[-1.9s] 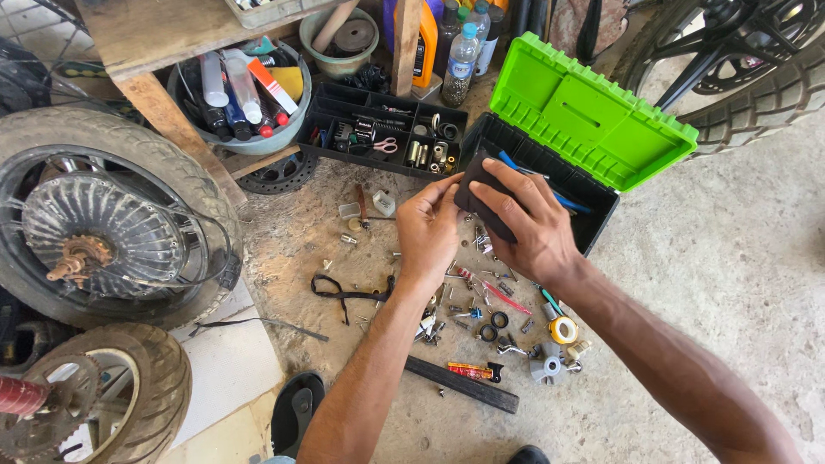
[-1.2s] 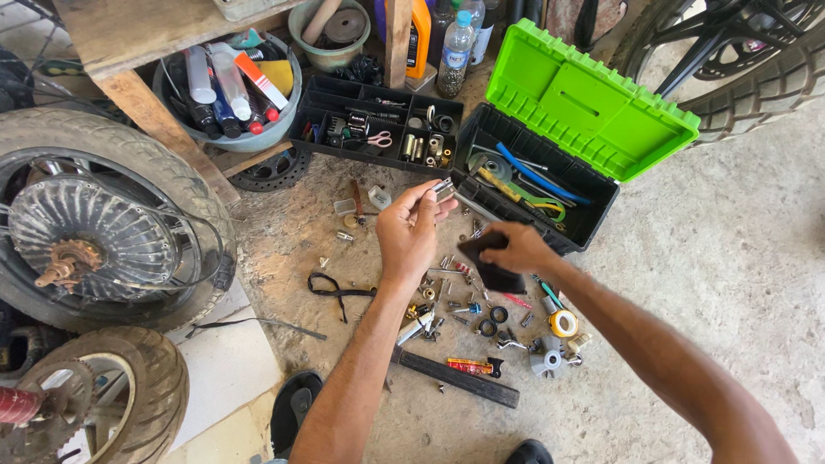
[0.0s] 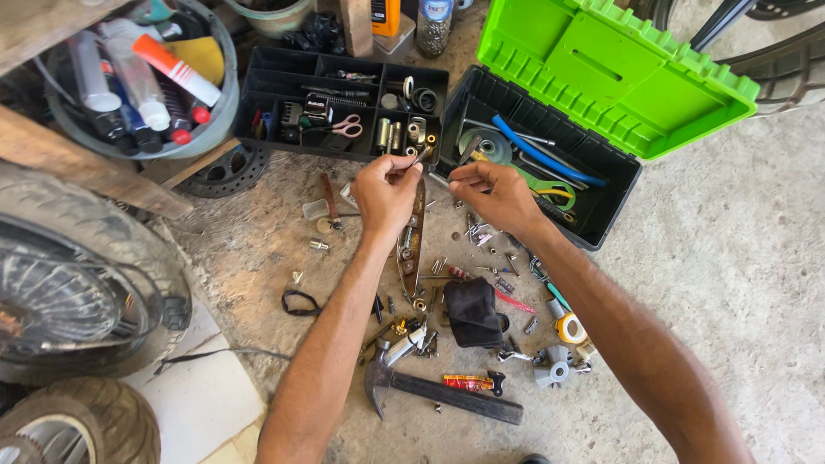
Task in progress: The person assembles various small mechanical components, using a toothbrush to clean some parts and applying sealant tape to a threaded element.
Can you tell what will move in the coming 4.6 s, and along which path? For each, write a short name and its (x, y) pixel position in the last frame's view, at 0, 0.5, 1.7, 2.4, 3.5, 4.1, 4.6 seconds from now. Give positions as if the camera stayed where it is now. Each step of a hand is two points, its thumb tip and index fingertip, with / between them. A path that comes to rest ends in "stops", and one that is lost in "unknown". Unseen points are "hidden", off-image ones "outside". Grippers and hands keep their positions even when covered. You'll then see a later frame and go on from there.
small dark metal washer: hidden hidden hidden (429, 218) (504, 231) (454, 110) (421, 147)
small white ring: hidden hidden hidden hidden (542, 222) (531, 138) (492, 136)
left hand: (417, 164)/(413, 159) (435, 151)/(431, 149) (409, 260)/(401, 254) (430, 226)/(423, 221) (500, 248)/(499, 231) (447, 111)/(447, 106) (419, 142)/(419, 142)
right hand: (454, 189)/(455, 178) (480, 194)/(474, 182) (473, 209)/(464, 194) (472, 217)/(465, 199) (567, 222)/(550, 213) (550, 136)/(541, 137) (507, 132)/(501, 134)

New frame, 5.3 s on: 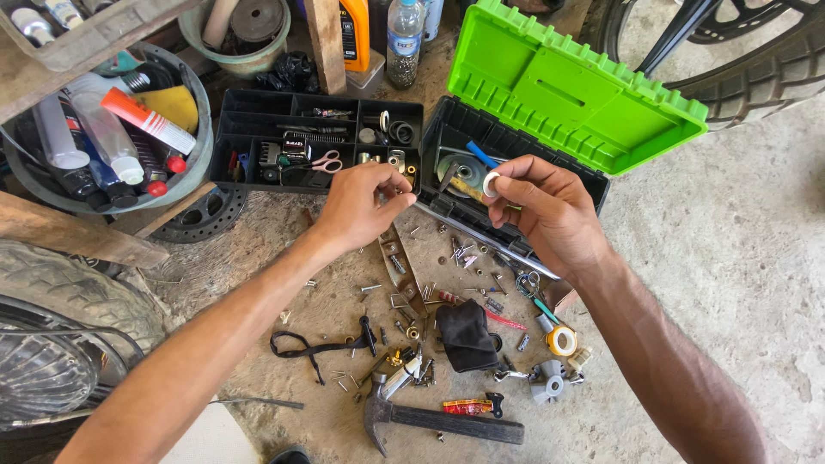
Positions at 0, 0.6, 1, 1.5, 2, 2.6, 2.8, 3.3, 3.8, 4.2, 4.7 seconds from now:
small white ring: (492, 184) (428, 151) hidden hidden hidden hidden hidden hidden hidden hidden hidden
small flat metal fitting: hidden hidden hidden (395, 267) (395, 267) (404, 273) (408, 275) (426, 294) (414, 316) (417, 307) (429, 307)
left hand: (409, 201)/(404, 196) (364, 205)/(359, 195) (369, 222)/(364, 215) (364, 232)/(359, 228) (366, 248)/(361, 243) (354, 279)/(346, 267) (371, 295)/(370, 267) (425, 333)/(414, 314) (416, 340)/(401, 324) (419, 338)/(402, 324) (430, 334)/(423, 318)
right hand: (507, 181)/(499, 180) (437, 154)/(437, 147) (417, 181)/(414, 174) (412, 206)/(413, 203) (406, 272)/(410, 265) (401, 273)/(404, 271) (412, 281)/(408, 282) (451, 309)/(437, 308) (442, 302)/(431, 277) (427, 318)/(426, 301) (442, 316)/(446, 305)

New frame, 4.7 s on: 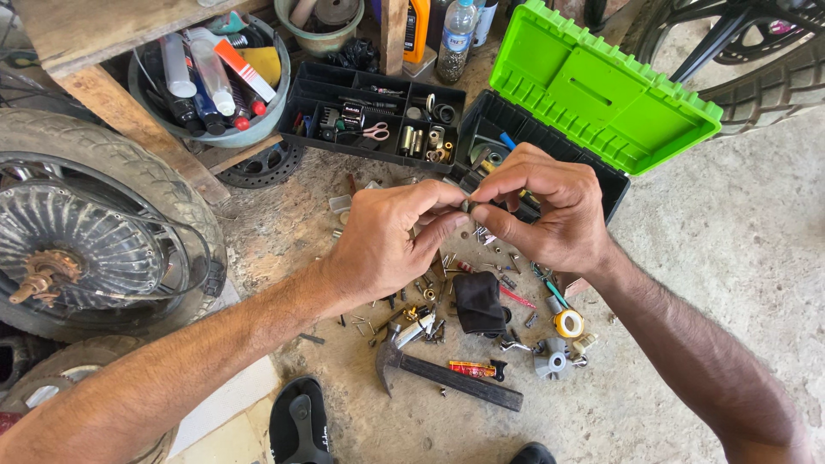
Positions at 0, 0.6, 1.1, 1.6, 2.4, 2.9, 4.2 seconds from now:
long rusty metal cover plate: (434, 264) (434, 264) (434, 264) (434, 264) (434, 264) (434, 264) (426, 243)
small flat metal fitting: (465, 205) (463, 197) (451, 170) (453, 183) (436, 154) hidden hidden
left hand: (465, 219)/(462, 202) (462, 213)/(457, 193) (449, 187)/(453, 145) (454, 196)/(442, 174) (406, 158)/(401, 147) (398, 166)/(395, 155) (392, 182)/(386, 172)
right hand: (476, 213)/(481, 198) (477, 207)/(481, 194) (490, 176)/(482, 165) (474, 195)/(467, 178) (449, 153)/(449, 146) (435, 153)/(436, 149) (424, 264)/(447, 234)

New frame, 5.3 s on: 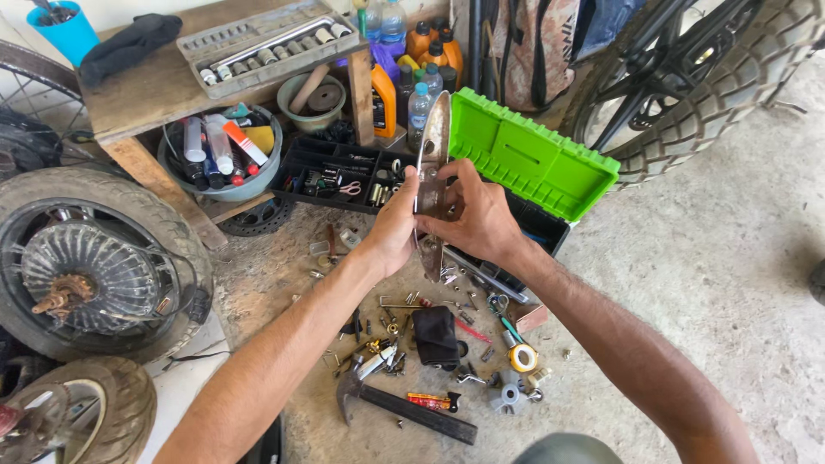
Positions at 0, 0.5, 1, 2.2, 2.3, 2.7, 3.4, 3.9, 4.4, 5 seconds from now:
long rusty metal cover plate: (432, 180) (426, 172) (379, 186) (358, 206) (361, 205) (370, 214) (366, 228) (351, 210) (330, 199) (328, 191)
red and white toothbrush: (465, 327) (465, 327) (465, 327) (465, 327) (465, 327) (465, 327) (436, 264) (405, 198) (338, 218) (321, 204)
left hand: (410, 168)/(448, 177) (400, 156)/(446, 166) (356, 183)/(384, 197) (341, 201)/(371, 208) (345, 199)/(373, 208) (348, 201)/(381, 210) (344, 212)/(377, 225) (329, 202)/(363, 206) (303, 191)/(342, 193) (307, 186)/(340, 182)
right hand: (419, 224)/(445, 175) (420, 208)/(438, 157) (370, 201)/(384, 188) (363, 208)/(360, 193) (367, 207)/(368, 191) (417, 212)/(418, 206) (466, 328)/(464, 316) (416, 225)/(425, 213) (367, 233)/(367, 216) (357, 221)/(357, 208)

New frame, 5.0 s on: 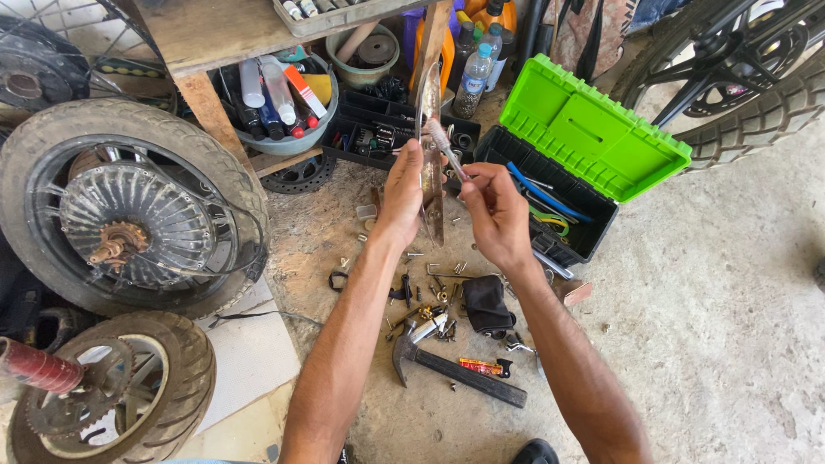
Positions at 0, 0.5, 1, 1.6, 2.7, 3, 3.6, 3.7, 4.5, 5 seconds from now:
long rusty metal cover plate: (429, 152) (419, 139) (425, 138) (425, 140) (393, 114) (412, 128) (424, 137) (419, 135) (462, 147) (454, 153)
red and white toothbrush: (456, 165) (470, 178) (456, 187) (446, 188) (471, 184) (460, 185) (468, 185) (463, 196) (482, 203) (496, 188)
left hand: (413, 145)/(438, 144) (399, 132)/(427, 135) (398, 134)/(434, 136) (397, 132)/(438, 127) (362, 112)/(400, 102) (385, 124)/(418, 123) (395, 134)/(430, 134) (387, 128)/(425, 128) (433, 135)/(477, 132) (423, 137)/(469, 137)
right hand: (468, 187)/(468, 173) (478, 196)/(470, 188) (466, 198)/(469, 201) (457, 202)/(458, 203) (452, 208)/(460, 201) (442, 205)/(446, 192) (454, 195)/(465, 200) (449, 213)/(452, 196) (469, 214)/(478, 206) (479, 202)/(483, 214)

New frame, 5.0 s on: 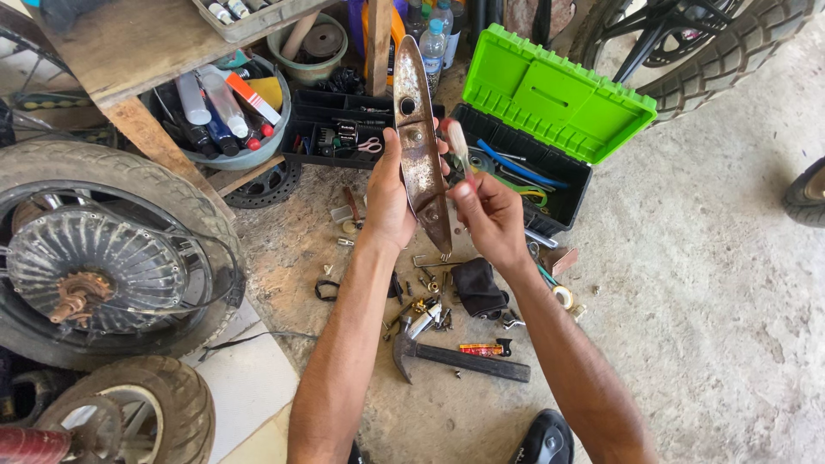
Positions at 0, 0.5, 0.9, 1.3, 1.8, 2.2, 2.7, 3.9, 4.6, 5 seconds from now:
long rusty metal cover plate: (419, 144) (426, 153) (429, 159) (419, 151) (435, 164) (424, 164) (429, 188) (423, 134) (370, 141) (372, 129)
red and white toothbrush: (468, 174) (452, 175) (453, 229) (452, 227) (465, 148) (453, 158) (527, 127) (552, 157) (450, 164) (422, 167)
left hand: (384, 133)/(432, 124) (398, 143)/(435, 144) (405, 150)/(439, 160) (394, 145)/(433, 152) (413, 152)/(447, 155) (400, 147)/(435, 148) (414, 155)/(439, 180) (406, 155)/(427, 160) (335, 143)/(387, 115) (345, 133)/(390, 116)
right hand: (453, 190)/(459, 202) (463, 188)/(459, 195) (461, 239)/(455, 249) (457, 238)/(450, 250) (472, 162)/(463, 178) (465, 172)/(460, 187) (504, 148)/(482, 147) (539, 146)/(511, 165) (464, 167)/(442, 193) (428, 172)/(446, 195)

